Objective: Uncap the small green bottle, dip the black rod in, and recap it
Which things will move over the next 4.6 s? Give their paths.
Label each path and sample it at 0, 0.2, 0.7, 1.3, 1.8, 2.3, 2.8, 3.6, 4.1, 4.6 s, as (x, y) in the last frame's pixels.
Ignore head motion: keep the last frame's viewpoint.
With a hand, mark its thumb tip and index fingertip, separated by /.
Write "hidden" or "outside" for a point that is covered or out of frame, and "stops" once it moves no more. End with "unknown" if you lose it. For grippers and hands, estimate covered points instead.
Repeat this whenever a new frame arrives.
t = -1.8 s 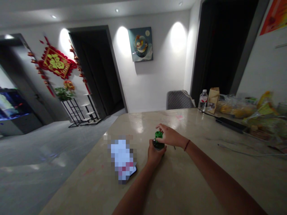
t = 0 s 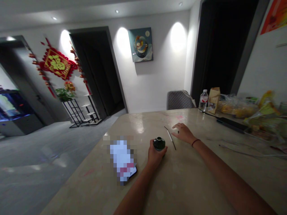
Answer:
thin black rod: (171, 137) (171, 137) (171, 137) (171, 137) (168, 138) (177, 153) (178, 153) (168, 120) (166, 126) (163, 126)
short white stick: (170, 136) (169, 133) (164, 128) (161, 134) hidden hidden hidden hidden hidden hidden
right hand: (173, 135)/(174, 129) (171, 140)/(172, 140) (168, 125)/(168, 126) (163, 125)/(162, 127) (173, 139)/(170, 139) (170, 147)/(171, 146) (171, 152)/(171, 150) (167, 122)/(167, 123) (160, 134)/(161, 137) (168, 135)/(167, 133)

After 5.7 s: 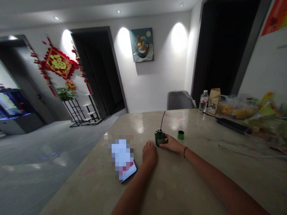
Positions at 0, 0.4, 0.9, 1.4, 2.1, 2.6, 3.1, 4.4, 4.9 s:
small green bottle: (160, 139) (160, 131) (160, 130) (160, 130) (160, 130) (160, 130) (160, 130) (156, 141) (156, 142)
green bottle cap: (181, 135) (181, 135) (181, 135) (181, 135) (181, 135) (181, 136) (159, 117) (155, 132) (156, 133)
thin black rod: (162, 121) (162, 115) (162, 115) (162, 114) (168, 125) (172, 141) stops
short white stick: hidden hidden hidden hidden (168, 128) (171, 143) stops
left hand: (155, 148)/(154, 142) (155, 148)/(153, 142) (152, 149)/(157, 137) (156, 145)/(154, 152) (156, 146)/(154, 151) (156, 146)/(155, 151) (156, 146)/(154, 151) (160, 146)/(152, 139) (160, 146)/(152, 140)
right hand: (160, 146)/(161, 137) (162, 138)/(165, 129) (175, 144)/(164, 137) (159, 121)/(160, 121) (165, 123)/(167, 124) (178, 137)/(178, 133) (159, 119)/(160, 115) (164, 125)/(160, 127) (166, 124)/(163, 124)

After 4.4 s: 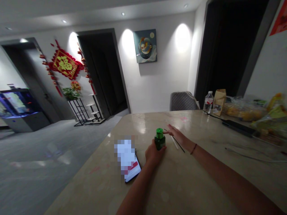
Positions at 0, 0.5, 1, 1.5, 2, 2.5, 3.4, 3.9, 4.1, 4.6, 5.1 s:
small green bottle: (160, 142) (160, 142) (160, 143) (161, 133) (161, 133) (161, 133) (160, 138) (159, 144) stops
green bottle cap: (160, 133) (160, 133) (160, 133) (161, 124) (161, 124) (161, 124) (160, 127) (162, 139) (162, 133) (163, 135) (162, 136)
thin black rod: (177, 142) (177, 142) (177, 142) (177, 142) (171, 134) (178, 145) stops
short white stick: (175, 143) (175, 143) (175, 143) (175, 143) (170, 133) (173, 137) stops
left hand: (164, 147)/(156, 140) (165, 147)/(156, 141) (164, 148)/(156, 139) (161, 146)/(152, 139) (157, 143)/(154, 141) (154, 136)/(158, 150) (159, 143)/(150, 135) (163, 149)/(158, 139) (162, 148)/(156, 137) stops
right hand: (169, 126)/(164, 128) (170, 125)/(168, 125) (160, 141)/(160, 132) (165, 135)/(168, 126) (172, 136)/(171, 136) (178, 134)/(184, 148) (158, 131)/(157, 126) (153, 134)/(160, 135) (156, 134)/(159, 134) (163, 139)/(161, 133) (162, 141)/(157, 128)

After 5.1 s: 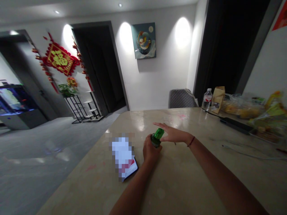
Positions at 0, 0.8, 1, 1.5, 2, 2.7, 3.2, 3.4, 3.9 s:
green bottle cap: (159, 133) (162, 132) (162, 133) (177, 128) hidden hidden (181, 131) stops
thin black rod: (175, 143) (175, 143) (175, 143) (175, 143) (175, 143) (175, 143) (175, 143) (166, 132) (168, 134)
short white stick: (170, 135) (170, 135) (170, 135) (170, 135) (170, 135) (161, 125) hidden hidden hidden
right hand: (159, 138)/(154, 126) (160, 137)/(159, 129) (163, 137)/(157, 131) (177, 131)/(176, 124) (173, 130)/(175, 126) (164, 121)/(163, 121) (159, 128)/(160, 132) (168, 131)/(169, 134) (169, 136)/(170, 136)

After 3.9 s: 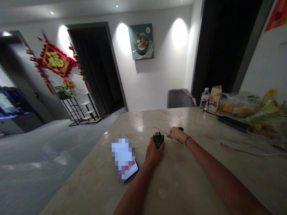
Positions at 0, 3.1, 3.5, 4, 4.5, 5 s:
small green bottle: (158, 140) (159, 126) stops
thin black rod: (168, 134) (157, 111) (157, 110) (157, 110) (156, 110) (169, 101)
left hand: (164, 143)/(156, 136) (156, 147)/(151, 140) (154, 145)/(155, 149) (154, 146)/(155, 134) (157, 145)/(156, 147) (157, 145)/(156, 147)
right hand: (169, 136)/(170, 136) (159, 132)/(163, 125) (174, 140)/(169, 130) (174, 142)/(165, 132) (156, 116)/(156, 118) (166, 101)/(163, 103)

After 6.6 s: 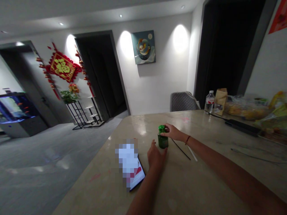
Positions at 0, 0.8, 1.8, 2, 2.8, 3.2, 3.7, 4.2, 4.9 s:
small green bottle: (163, 140) (164, 145) (162, 142) (161, 139) (163, 137) (163, 137) (163, 144) (163, 149) (164, 149)
green bottle cap: (162, 129) (163, 134) (161, 132) (160, 129) (162, 127) (162, 127) (163, 134) (163, 138) (165, 139)
thin black rod: (181, 149) (181, 149) (175, 141) (171, 134) (174, 136) (174, 136) (174, 136) (174, 136) hidden
left hand: (164, 148)/(155, 140) (168, 149)/(159, 139) (164, 146)/(157, 140) (162, 146)/(158, 144) (159, 141)/(161, 156) (156, 145)/(160, 144) (166, 148)/(158, 139) (170, 151)/(160, 140) (170, 151)/(162, 143)
right hand: (161, 134)/(161, 128) (174, 130)/(170, 128) (179, 146)/(177, 144) (175, 139)/(173, 140) (184, 134)/(189, 148) (170, 129)/(170, 130) (160, 138)/(160, 132) (158, 138)/(163, 134) (163, 145)/(158, 123)

